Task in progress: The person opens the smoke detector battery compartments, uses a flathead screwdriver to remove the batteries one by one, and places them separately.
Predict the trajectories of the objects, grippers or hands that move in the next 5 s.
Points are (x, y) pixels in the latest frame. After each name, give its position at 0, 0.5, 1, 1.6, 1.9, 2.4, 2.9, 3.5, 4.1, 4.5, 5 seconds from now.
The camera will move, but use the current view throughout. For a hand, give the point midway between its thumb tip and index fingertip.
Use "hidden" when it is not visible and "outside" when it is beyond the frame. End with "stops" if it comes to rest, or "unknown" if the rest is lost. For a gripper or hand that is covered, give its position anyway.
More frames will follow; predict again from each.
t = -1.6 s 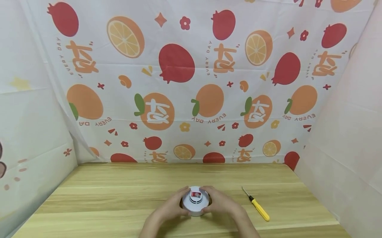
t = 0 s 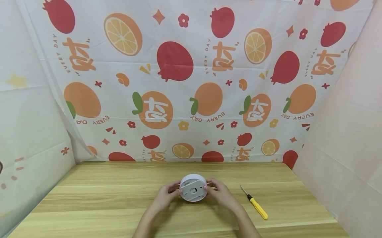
white round smoke detector: (193, 188) (194, 191) (194, 196) stops
left hand: (172, 187) (172, 189) (172, 194) (174, 197) (173, 196) (176, 193) stops
right hand: (193, 185) (193, 190) (194, 196) stops

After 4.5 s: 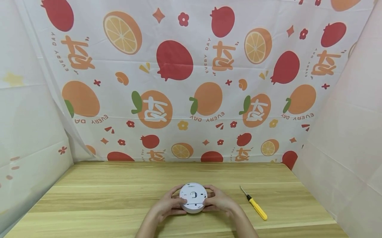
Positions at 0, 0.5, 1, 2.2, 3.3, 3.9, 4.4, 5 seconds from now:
right hand: (192, 196) (192, 196) (193, 196) (183, 193) (183, 200) (183, 197) (180, 198) (181, 200)

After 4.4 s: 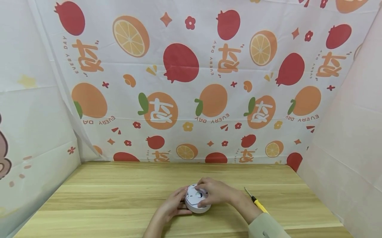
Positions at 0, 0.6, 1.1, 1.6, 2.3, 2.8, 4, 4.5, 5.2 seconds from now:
white mounting plate cover: (196, 195) (196, 196) (196, 195) (197, 194) (204, 185) (214, 180) (224, 183) stops
right hand: (186, 198) (187, 200) (187, 200) (187, 199) (195, 189) (205, 184) (214, 187) (214, 187) (224, 181)

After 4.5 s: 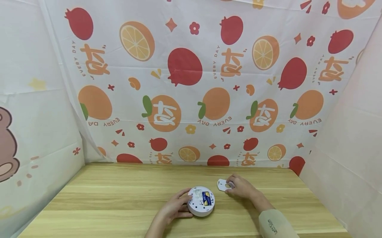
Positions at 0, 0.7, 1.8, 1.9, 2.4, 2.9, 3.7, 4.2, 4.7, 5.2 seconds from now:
yellow-handled flathead screwdriver: (260, 206) (260, 206) (262, 208) (261, 208) (262, 209) (259, 198) (245, 194) (236, 194) (229, 196) (226, 195)
right hand: (216, 189) (226, 183) (253, 209) (253, 210) (256, 210) (252, 201) (239, 198) (229, 197) (222, 197) (219, 194)

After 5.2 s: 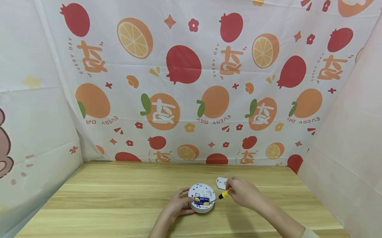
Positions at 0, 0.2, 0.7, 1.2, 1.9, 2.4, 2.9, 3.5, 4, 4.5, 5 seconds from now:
yellow-handled flathead screwdriver: (224, 194) (222, 195) (221, 193) (222, 193) (223, 193) (224, 193) (228, 195) (230, 199) stops
right hand: (218, 193) (215, 192) (212, 194) (215, 193) (217, 192) (219, 192) (223, 195) (225, 201) stops

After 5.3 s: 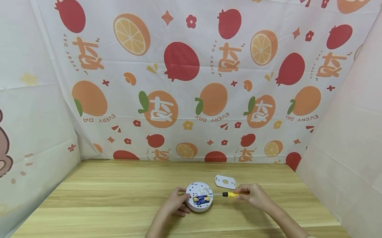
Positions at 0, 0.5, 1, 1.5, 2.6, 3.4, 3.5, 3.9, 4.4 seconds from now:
yellow-handled flathead screwdriver: (230, 194) (230, 192) (230, 191) (227, 191) (220, 184) (218, 187) (219, 187) (221, 188) (224, 192)
right hand: (225, 198) (225, 195) (224, 194) (222, 193) (214, 183) (214, 183) (215, 183) (216, 186) (219, 196)

